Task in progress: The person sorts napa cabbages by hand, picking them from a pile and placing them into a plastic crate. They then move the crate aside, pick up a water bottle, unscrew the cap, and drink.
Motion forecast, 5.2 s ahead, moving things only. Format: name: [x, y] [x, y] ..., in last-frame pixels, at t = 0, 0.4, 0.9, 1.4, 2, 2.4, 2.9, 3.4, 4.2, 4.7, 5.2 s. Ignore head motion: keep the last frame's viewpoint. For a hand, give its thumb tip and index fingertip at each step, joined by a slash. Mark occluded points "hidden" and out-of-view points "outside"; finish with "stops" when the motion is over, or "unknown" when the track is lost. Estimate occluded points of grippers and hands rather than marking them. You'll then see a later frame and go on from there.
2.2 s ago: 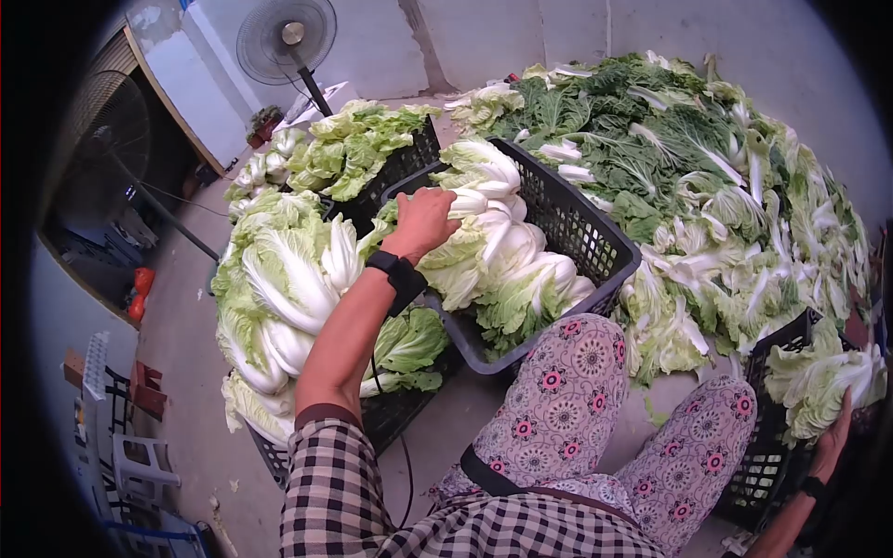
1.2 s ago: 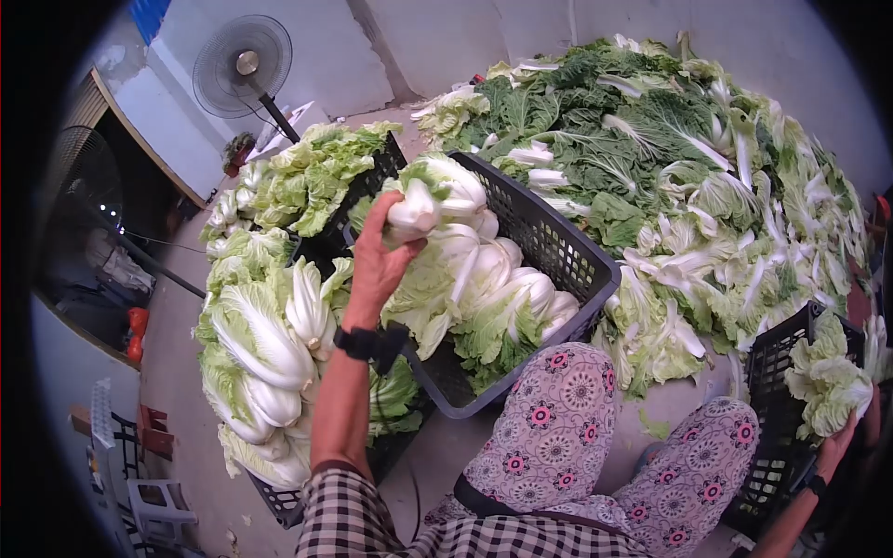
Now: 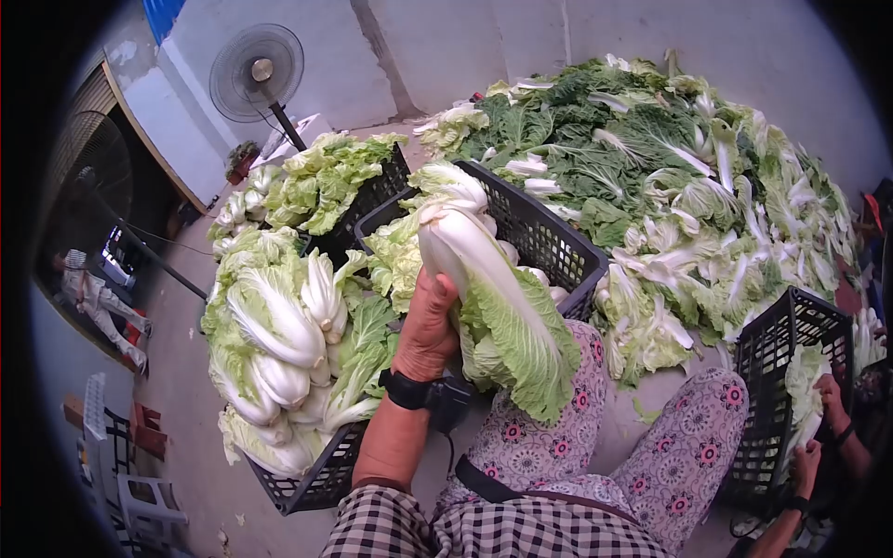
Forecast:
long napa cabbage with green leaves: [495, 307] [529, 325] [669, 396] [812, 410] hidden hidden hidden hidden hidden hidden hidden
clear water bottle with blue label: hidden hidden hidden hidden [92, 435] [92, 435] [92, 435] [143, 468] [631, 269] [649, 314] [655, 335]
white bottle cap: hidden hidden hidden hidden hidden hidden hidden hidden [651, 192] [686, 250] [696, 268]
left hand: [443, 283]/[472, 232] [509, 347]/[501, 261] [653, 493]/[651, 330] [562, 460]/[572, 380] [317, 380]/[305, 347] [252, 376]/[228, 342] [147, 549]/[147, 520] [160, 492]/[145, 443] [636, 317]/[628, 265] [646, 350]/[642, 299] [647, 377]/[650, 319]
right hand: [799, 450]/[802, 447] [833, 409]/[849, 381] [610, 464]/[675, 372] [806, 436]/[849, 385] [792, 436]/[798, 430] [852, 367]/[863, 349] [770, 300]/[764, 280] [746, 303]/[744, 269] [617, 279]/[616, 190] [677, 246]/[644, 218] [640, 278]/[627, 239]

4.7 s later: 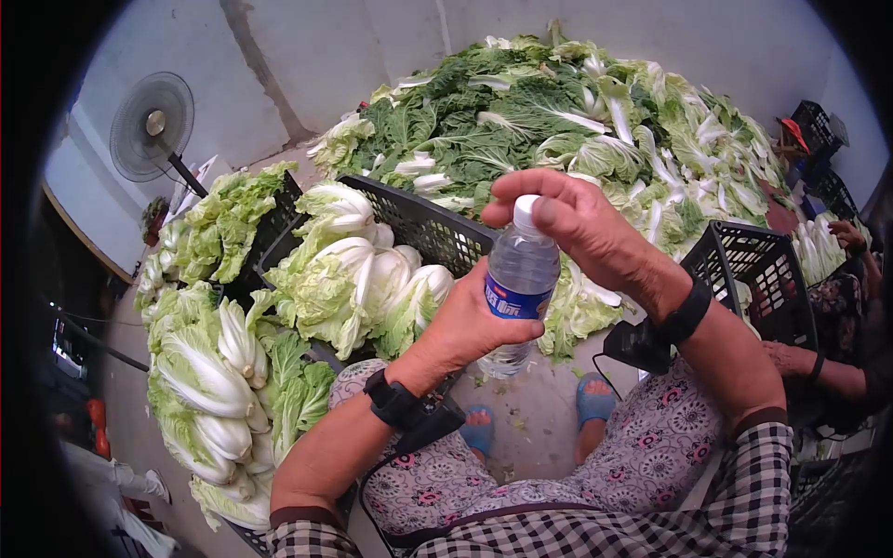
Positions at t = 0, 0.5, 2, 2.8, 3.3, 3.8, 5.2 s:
clear water bottle with blue label: [518, 293] [520, 318] [533, 349] [537, 347] [545, 445] [444, 429] outside
white bottle cap: [529, 213] [529, 233] [544, 271] [672, 174] [660, 205] [673, 210] [664, 226]
left hand: [542, 327]/[528, 275] [547, 358]/[538, 294] [558, 381]/[553, 305] [543, 402]/[547, 309] [555, 467]/[581, 418] [537, 458]/[568, 445] [466, 496]/[476, 533]
right hand: [526, 212]/[498, 190] [482, 259]/[470, 218] [498, 300]/[465, 250] [669, 178]/[601, 126] [651, 214]/[646, 194] [666, 217]/[662, 195] [663, 236]/[661, 214]

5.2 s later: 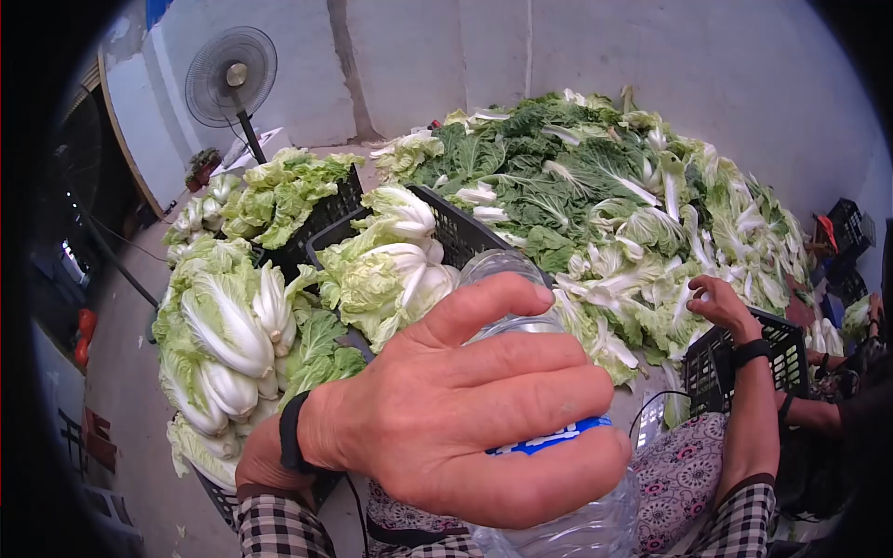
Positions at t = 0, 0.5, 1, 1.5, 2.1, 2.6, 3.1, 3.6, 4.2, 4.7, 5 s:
clear water bottle with blue label: [541, 425] [544, 433] [543, 436] [544, 440] [545, 438] [549, 443] [548, 444] [545, 447] [547, 451] [552, 453] [554, 457]
left hand: [569, 441]/[604, 444] [575, 445]/[613, 457] [582, 452]/[615, 466] [582, 457]/[618, 480] [591, 468]/[641, 478] [603, 476]/[663, 472] [604, 470]/[659, 481] [606, 476]/[654, 483] [614, 481]/[682, 489] [609, 484]/[683, 492] [620, 482]/[691, 498]

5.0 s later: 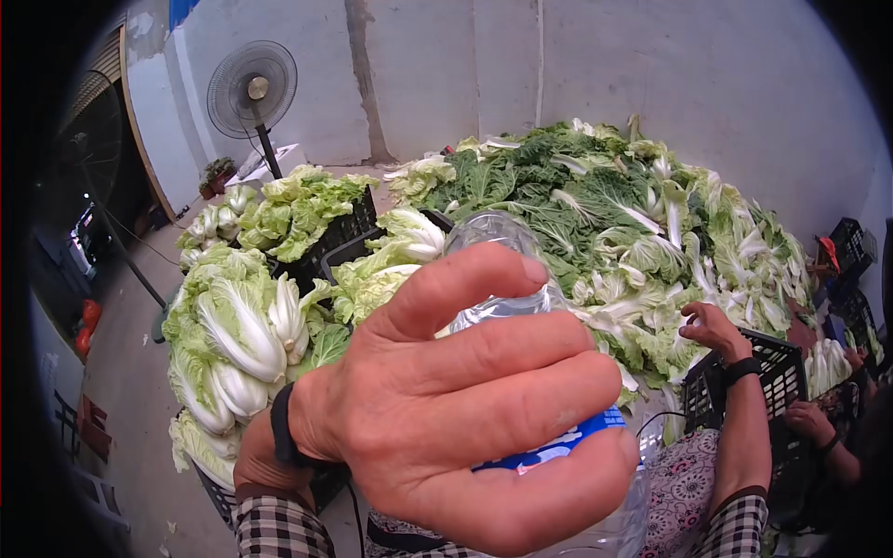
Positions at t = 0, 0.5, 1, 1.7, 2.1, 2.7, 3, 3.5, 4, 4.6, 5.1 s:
clear water bottle with blue label: [544, 413] [546, 414] [547, 415] [548, 416] [548, 415] [549, 417] [554, 421] [590, 413] [595, 373] [594, 390] [578, 377]
white bottle cap: [690, 321] [689, 321] [690, 321] hidden hidden hidden [690, 322] [686, 283] [633, 320] [622, 339] [616, 328]

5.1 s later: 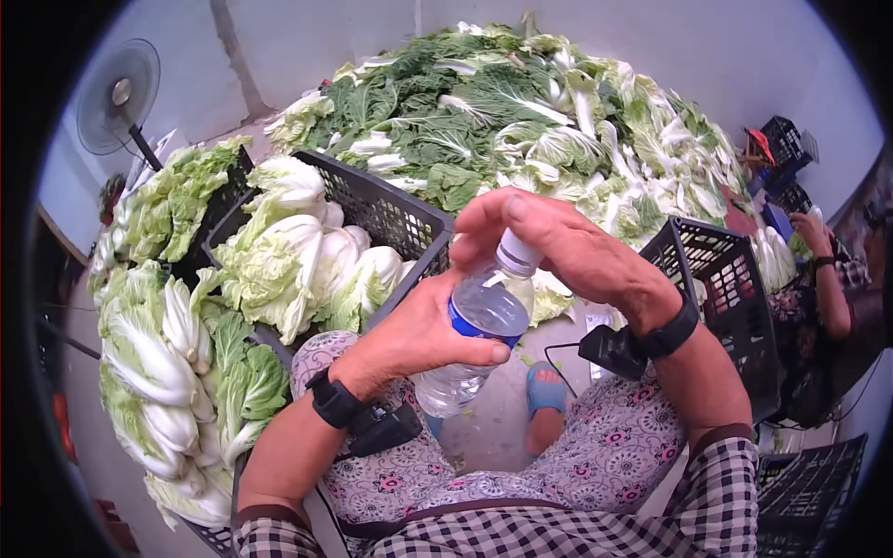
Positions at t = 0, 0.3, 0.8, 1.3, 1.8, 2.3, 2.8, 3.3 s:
clear water bottle with blue label: [483, 325] [475, 325] [476, 320] [479, 311] [480, 317] [494, 328] [503, 353] [502, 347]
white bottle cap: [520, 250] [515, 244] [516, 248] [517, 250] [524, 261] [527, 267] [506, 252] [496, 239]
left hand: [510, 359]/[501, 296] [509, 354]/[502, 285] [506, 351]/[493, 284] [502, 339]/[488, 276] [504, 353]/[499, 282] [511, 371]/[504, 277] [495, 378]/[481, 295] [497, 358]/[470, 268]
right hand: [511, 197]/[466, 232] [518, 221]/[479, 204] [523, 256]/[501, 226] [510, 241]/[524, 232] [508, 297]/[502, 237] [473, 276]/[457, 239] [487, 282]/[456, 252] [494, 294]/[455, 242]

